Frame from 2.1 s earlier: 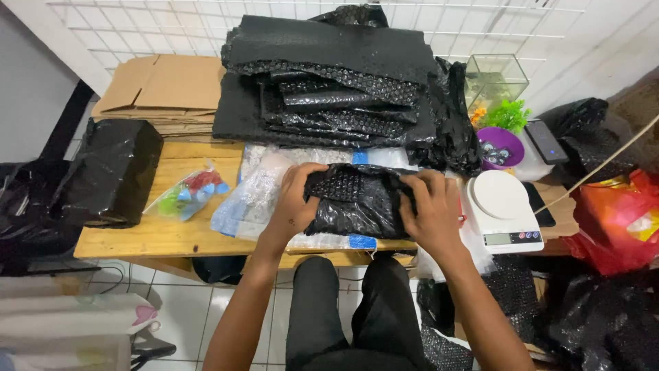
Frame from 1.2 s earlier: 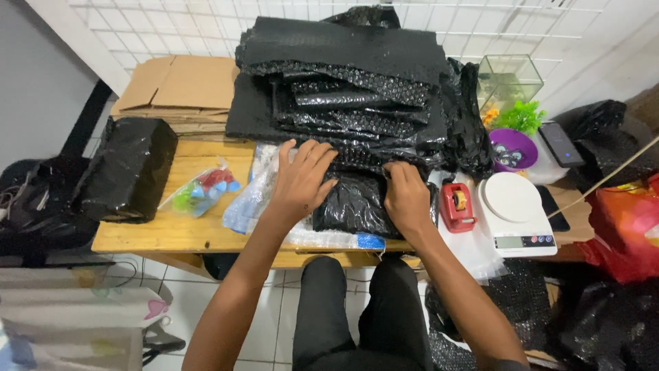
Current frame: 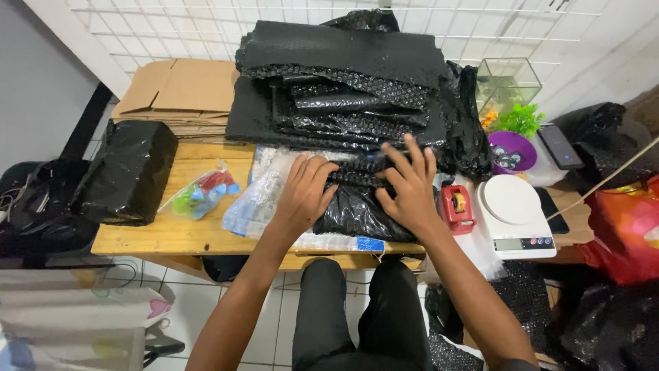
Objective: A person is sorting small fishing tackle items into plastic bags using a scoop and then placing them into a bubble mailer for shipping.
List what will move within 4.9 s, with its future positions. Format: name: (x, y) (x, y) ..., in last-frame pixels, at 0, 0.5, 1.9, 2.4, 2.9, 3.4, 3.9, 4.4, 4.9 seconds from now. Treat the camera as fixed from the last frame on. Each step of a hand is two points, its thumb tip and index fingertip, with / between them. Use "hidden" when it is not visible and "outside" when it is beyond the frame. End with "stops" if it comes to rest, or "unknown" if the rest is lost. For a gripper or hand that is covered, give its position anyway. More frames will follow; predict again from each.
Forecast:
left hand: (336, 184)/(337, 167) (337, 190)/(341, 174) (364, 238)/(366, 189) (365, 238)/(363, 191) (366, 236)/(362, 194) (369, 235)/(373, 193) (366, 235)/(374, 193) (365, 234)/(377, 201) (366, 234)/(378, 197)
right hand: (378, 182)/(381, 180) (385, 193)/(379, 187) (428, 207)/(409, 175) (433, 201)/(421, 200) (430, 209)/(418, 205) (409, 209)/(406, 198) (406, 199)/(403, 199) (397, 195)/(396, 197) (394, 196)/(394, 191)

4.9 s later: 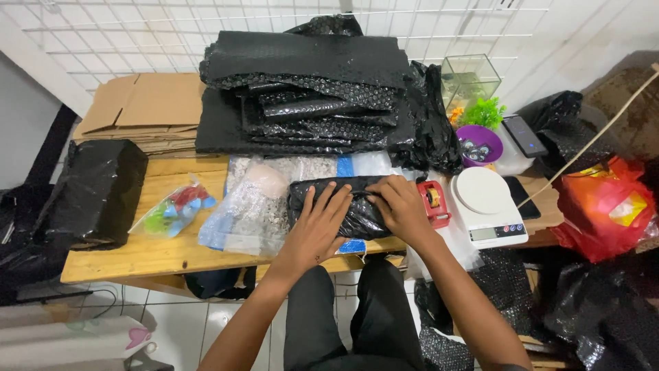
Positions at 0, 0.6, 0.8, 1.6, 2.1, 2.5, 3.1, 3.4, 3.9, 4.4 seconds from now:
right hand: (368, 196)/(368, 192) (366, 200)/(367, 191) (371, 195)/(368, 192) (375, 214)/(368, 206) (361, 240)/(368, 203) (362, 241)/(367, 195) (417, 206)/(415, 199) (440, 209)/(445, 209) stops

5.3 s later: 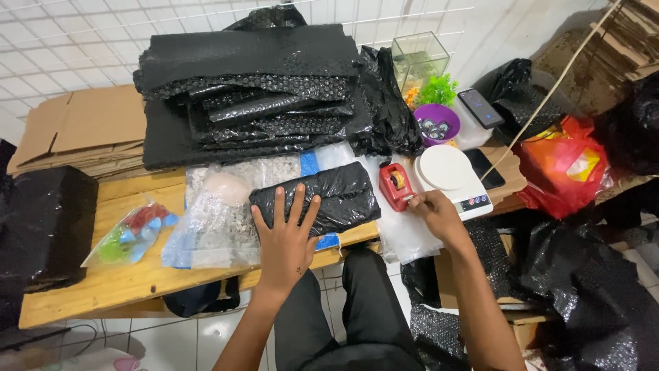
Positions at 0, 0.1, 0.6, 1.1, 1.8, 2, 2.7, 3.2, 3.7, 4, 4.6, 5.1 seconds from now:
right hand: (411, 200)/(412, 203) (411, 202)/(410, 205) (414, 204)/(414, 204) (393, 201)/(391, 199) (329, 210)/(326, 205) (329, 209)/(325, 204) (322, 203)/(330, 180) (323, 197)/(333, 182) (321, 197)/(330, 183) (321, 197)/(330, 184) (323, 200)/(332, 190) (327, 204)/(336, 195)

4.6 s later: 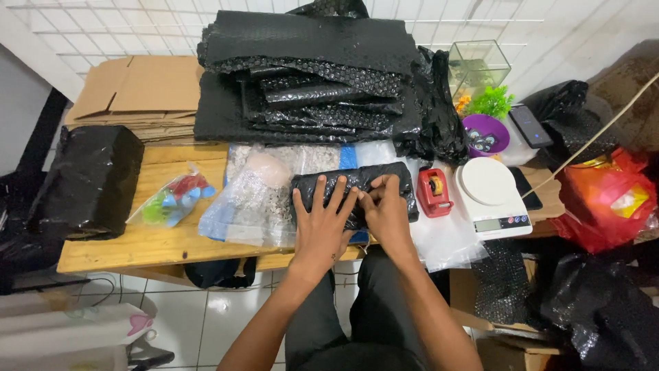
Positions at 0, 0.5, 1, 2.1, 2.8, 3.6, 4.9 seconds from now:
right hand: (363, 194)/(374, 186) (366, 199)/(376, 191) (371, 196)/(374, 191) (397, 289)/(391, 292) (389, 332)/(388, 331) (423, 360)/(428, 358) (360, 185)/(359, 164)

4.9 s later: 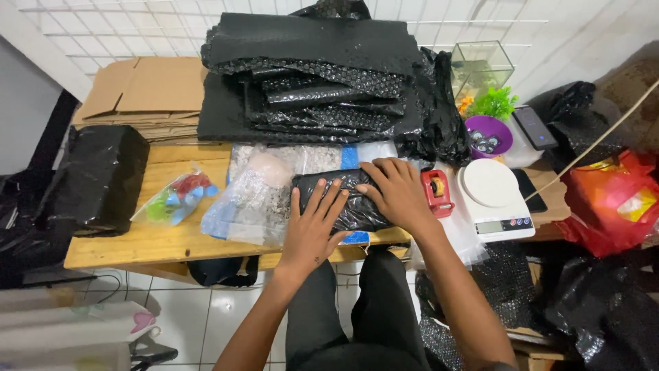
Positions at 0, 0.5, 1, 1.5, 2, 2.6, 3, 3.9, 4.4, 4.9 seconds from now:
black bubble-wrapped package: (353, 200) (352, 200) (354, 201) (350, 201) (355, 199) (241, 247) (155, 293) (148, 243) (161, 183) (153, 175)
clear bag of colorful items: (179, 198) (179, 198) (179, 198) (179, 198) (179, 198) (179, 198) (175, 197) (222, 148) (311, 189) (421, 206)
left hand: (350, 230)/(350, 193) (339, 235)/(327, 194) (325, 244)/(294, 194) (333, 238)/(310, 191) (323, 238)/(304, 195) (230, 306)/(167, 281) (164, 339)/(73, 356) (166, 277)/(87, 297) (186, 209)/(121, 222) (178, 196)/(117, 212)
right hand: (361, 187)/(361, 166) (387, 190)/(387, 161) (410, 184)/(406, 164) (381, 185)/(383, 163) (379, 179)/(396, 162) (253, 198)/(255, 184) (177, 194)/(171, 168) (232, 160)/(232, 153) (319, 209)/(325, 202) (438, 230)/(440, 216)

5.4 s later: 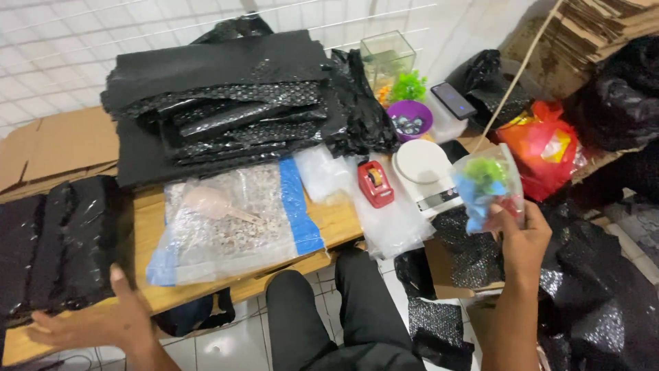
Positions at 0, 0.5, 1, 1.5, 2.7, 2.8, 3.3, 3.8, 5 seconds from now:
clear bag of colorful items: (488, 189) (503, 207) (462, 159) (449, 156) (441, 145) (441, 145) hidden hidden hidden
left hand: (116, 269)/(37, 312) (160, 265)/(116, 272) (195, 263)/(160, 262) (201, 260)/(169, 259) (195, 261)/(168, 260) (193, 260)/(166, 259) (268, 251)/(252, 230) (294, 253)/(286, 223) (301, 247)/(270, 219)
right hand: (495, 209)/(501, 202) (512, 217)/(517, 214) (470, 167)/(469, 171) (451, 154)/(451, 161) (459, 154)/(467, 153) (474, 159)/(479, 151) (422, 120)/(419, 114) (300, 197)/(295, 179) (262, 102)/(254, 93)

